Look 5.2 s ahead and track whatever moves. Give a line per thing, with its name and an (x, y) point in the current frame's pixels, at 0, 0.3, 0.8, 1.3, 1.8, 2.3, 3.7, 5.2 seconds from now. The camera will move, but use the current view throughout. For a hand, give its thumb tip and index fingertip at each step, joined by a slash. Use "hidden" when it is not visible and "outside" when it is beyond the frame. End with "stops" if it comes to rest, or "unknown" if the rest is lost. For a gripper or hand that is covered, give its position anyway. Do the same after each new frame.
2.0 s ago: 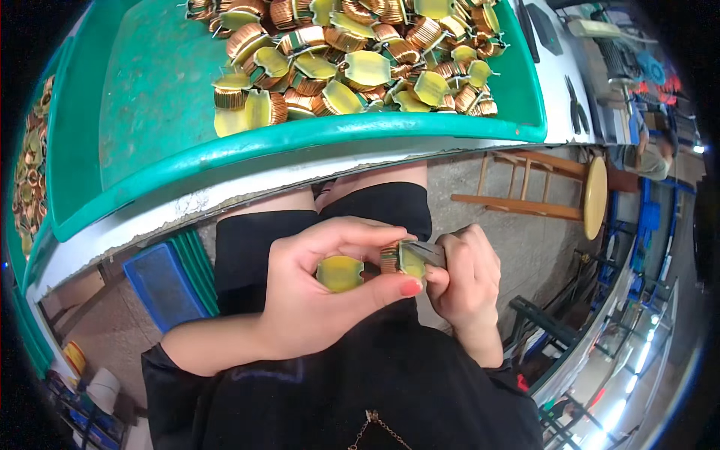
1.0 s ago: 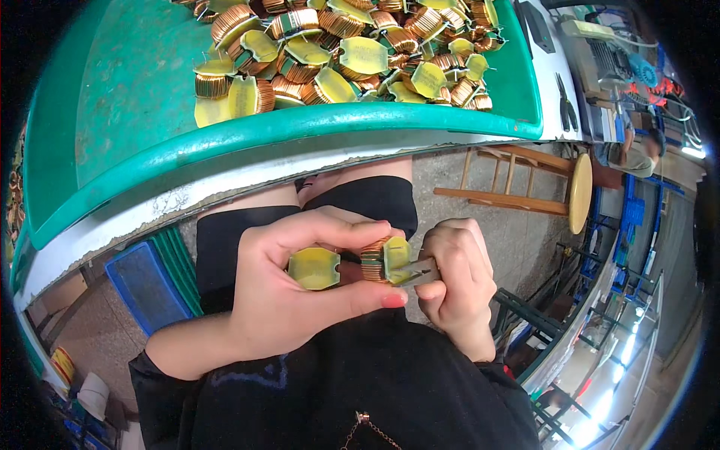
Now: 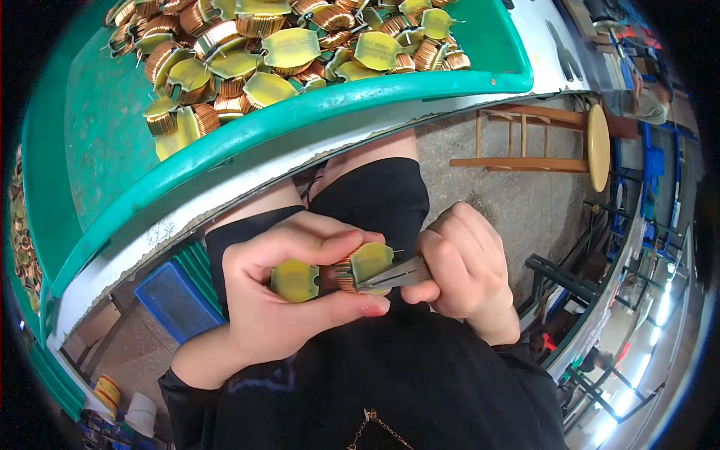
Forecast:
green-handled needle-nose pliers: (412, 271) (470, 271) (424, 240) (421, 243) (423, 235) (432, 214) hidden (438, 279)
copper coil with yellow base: (364, 269) (371, 262) (369, 267) (374, 275) (374, 263) (385, 239) (383, 259) (383, 270)
copper coil with yellow base: (295, 280) (296, 278) (289, 268) (298, 270) (305, 272) (319, 265) (315, 280) (310, 284)
left hand: (373, 312)/(362, 248) (374, 304)/(364, 232) (339, 259)/(379, 231) (350, 263)/(389, 248) (377, 297)/(364, 205) (393, 286)/(364, 218) (394, 310)/(364, 238) (395, 327)/(354, 256)
right hand: (387, 285)/(416, 245) (399, 275)/(421, 243) (406, 254)/(414, 236) (396, 261)/(408, 234) (397, 252)/(417, 230) (400, 233)/(427, 218) (399, 249)/(417, 213) (406, 300)/(418, 248)

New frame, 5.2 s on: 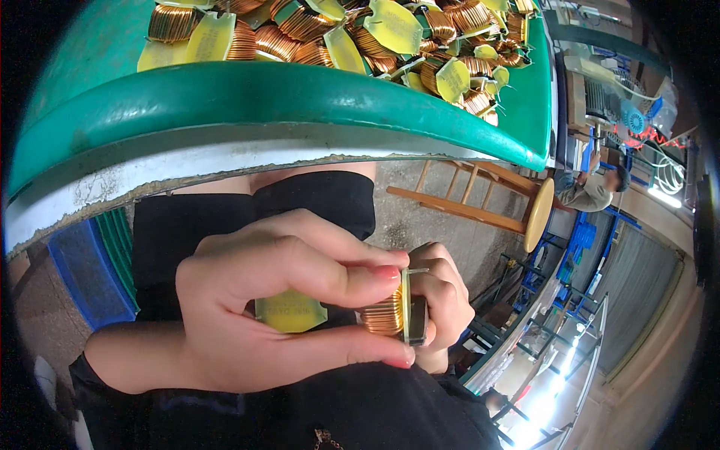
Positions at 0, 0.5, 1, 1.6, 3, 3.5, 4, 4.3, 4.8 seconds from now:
green-handled needle-nose pliers: (417, 318) (452, 314) (430, 362) (452, 308) (437, 224) (354, 244) (437, 245) (452, 239) (425, 223)
copper coil with yellow base: (386, 308) (401, 321) (409, 353) (418, 361) hidden hidden hidden hidden hidden
copper coil with yellow base: (290, 310) (298, 330) (305, 364) (318, 371) hidden hidden hidden hidden hidden
copper coil with yellow base: (177, 19) (177, 19) (177, 19) (177, 19) (177, 19) (177, 19) (177, 19) outside hidden
left hand: (375, 365)/(378, 296) (389, 371)/(388, 314) (396, 379)/(393, 350) (405, 382)/(411, 355) unknown
right hand: (389, 337)/(392, 281) (422, 351)/(401, 287) (403, 369)/(397, 299) (425, 303)/(402, 271) (452, 255)/(402, 233) (360, 253)/(374, 239) (424, 265)/(401, 251) (460, 259)/(414, 246) (430, 242)/(391, 230)

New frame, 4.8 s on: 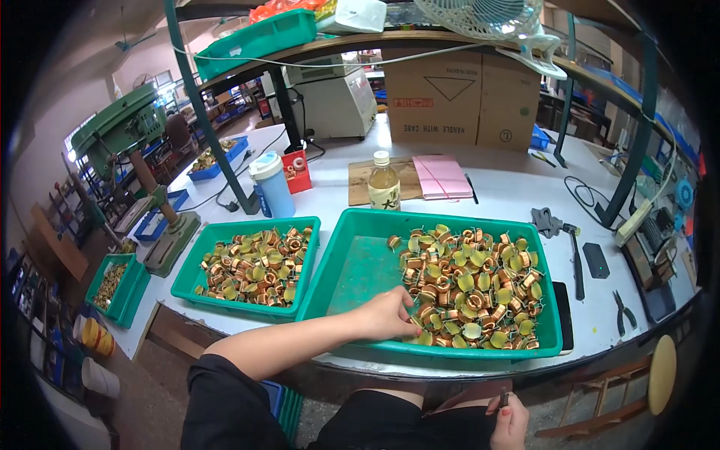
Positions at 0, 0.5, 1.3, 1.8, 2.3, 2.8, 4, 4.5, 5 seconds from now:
green-handled needle-nose pliers: (504, 400) (502, 406) (498, 415) (488, 416) (486, 418) (490, 421) (493, 416) stops
copper coil with yellow base: (406, 304) (398, 287) (453, 397) (456, 410) (457, 417) (465, 418) (470, 413) stops
left hand: (419, 331)/(408, 311) (398, 301)/(401, 282) (452, 417)/(466, 378) (452, 429)/(465, 391) (453, 431)/(466, 397) (457, 430)/(471, 399) (462, 410)/(477, 401) (460, 417)/(476, 408) (466, 425)/(473, 395)

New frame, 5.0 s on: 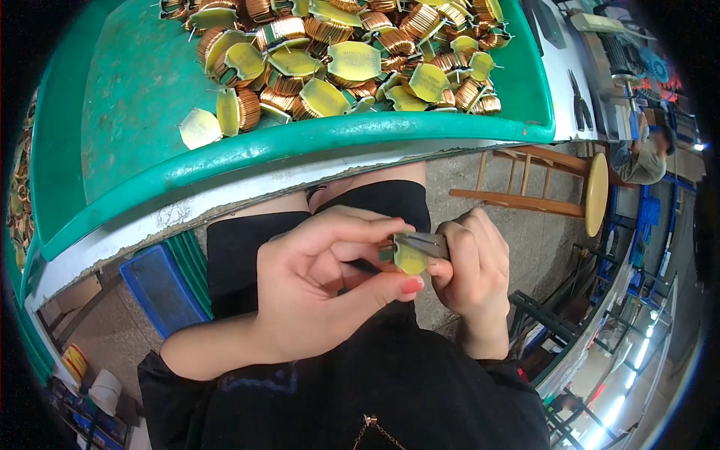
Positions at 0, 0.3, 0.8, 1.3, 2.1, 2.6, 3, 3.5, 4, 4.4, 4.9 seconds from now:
green-handled needle-nose pliers: (434, 245) (435, 255) (437, 273) (437, 281) hidden hidden (454, 262) (456, 249) (460, 249) (455, 251) (458, 237)
copper coil with yellow base: (404, 254) (403, 249) (407, 263) (410, 270) (410, 275) (410, 277) (412, 280) (415, 264) (417, 269) (414, 275) (421, 253)
left hand: (402, 294)/(399, 226) (401, 294)/(403, 222) (396, 306)/(402, 237) (394, 311)/(407, 245) (399, 278)/(430, 249) (400, 278)/(428, 249) (402, 283)/(432, 247) (417, 321)/(417, 228) (412, 317)/(409, 253) (409, 324)/(401, 265) (424, 318)/(408, 253)
right hand: (407, 256)/(435, 234) (470, 264)/(461, 236) (410, 285)/(433, 249) (411, 288)/(436, 259) (427, 273)/(446, 244) (426, 272)/(448, 244) (426, 272)/(452, 242) (425, 259)/(454, 240) (437, 262)/(450, 235) (427, 263)/(441, 234) (430, 254)/(449, 231)

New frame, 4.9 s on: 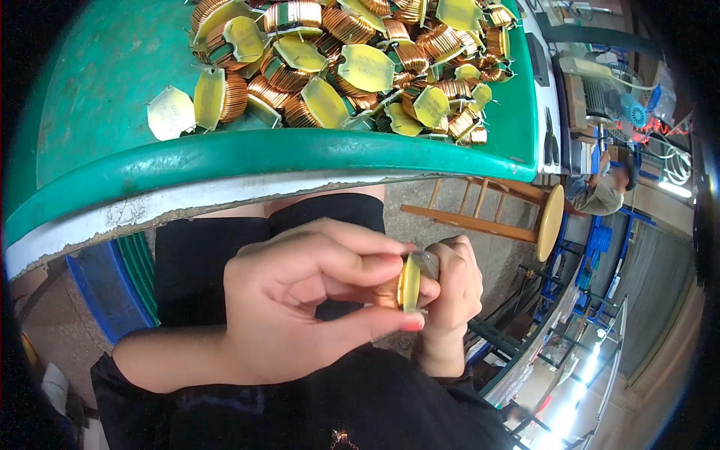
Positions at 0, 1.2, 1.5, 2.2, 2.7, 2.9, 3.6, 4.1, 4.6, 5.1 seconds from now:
green-handled needle-nose pliers: (429, 264) (447, 304) (423, 315) (431, 317) (432, 307) (432, 303) (433, 276) (376, 255) (366, 243) (400, 259)
copper coil with yellow base: (399, 283) (396, 295) (392, 295) (398, 304) (386, 303) (402, 294) hidden hidden hidden hidden
left hand: (395, 347)/(391, 286) (387, 352)/(384, 291) (380, 347)/(380, 290) (391, 348)/(382, 298) (379, 338)/(372, 299) (389, 329)/(384, 293) unknown
right hand: (401, 281)/(417, 257) (432, 309)/(416, 270) (407, 323)/(401, 276) (418, 333)/(412, 288) (396, 337)/(401, 289) (411, 319)/(413, 285) (435, 288)/(405, 268) (379, 274)/(380, 257) (375, 264)/(377, 248) (380, 285)/(367, 274)

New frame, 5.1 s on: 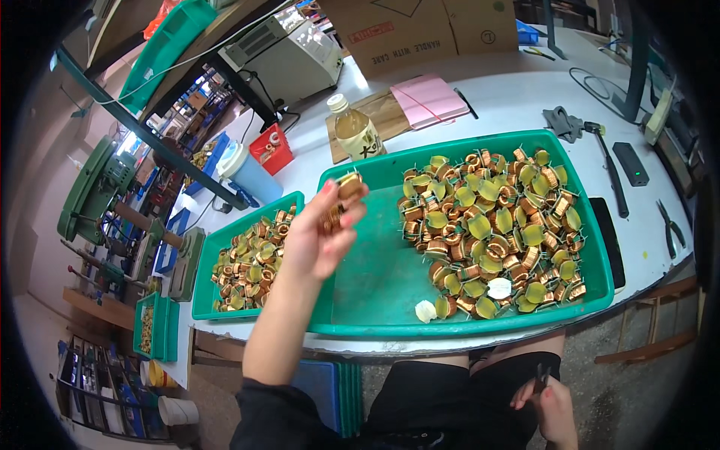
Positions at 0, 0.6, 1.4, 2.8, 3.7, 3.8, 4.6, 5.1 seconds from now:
green-handled needle-nose pliers: (540, 382) (538, 402) (533, 396) (527, 398) (549, 381) (543, 384) (527, 393) (532, 393)
copper coil with yellow base: (332, 217) (444, 376) (462, 391) (463, 396) (472, 379) (472, 378) (481, 383) (482, 388)
copper coil with yellow base: (350, 188) (477, 381) (496, 393) (498, 397) (500, 383) (498, 386) (510, 390) (511, 389)
left hand: (330, 190)/(355, 180) (461, 418)/(479, 358) (485, 427)/(494, 377) (492, 424)/(490, 389) (491, 398)/(501, 370) (488, 380)/(504, 370) (500, 390)/(516, 379) (511, 406)/(513, 374)
right hand: (525, 399)/(519, 394) (539, 417)/(515, 398) (520, 406)/(529, 392) (514, 402)/(529, 393) (526, 392)/(539, 380) (527, 391)/(539, 378) (514, 396)/(531, 387) (519, 395)/(536, 386)

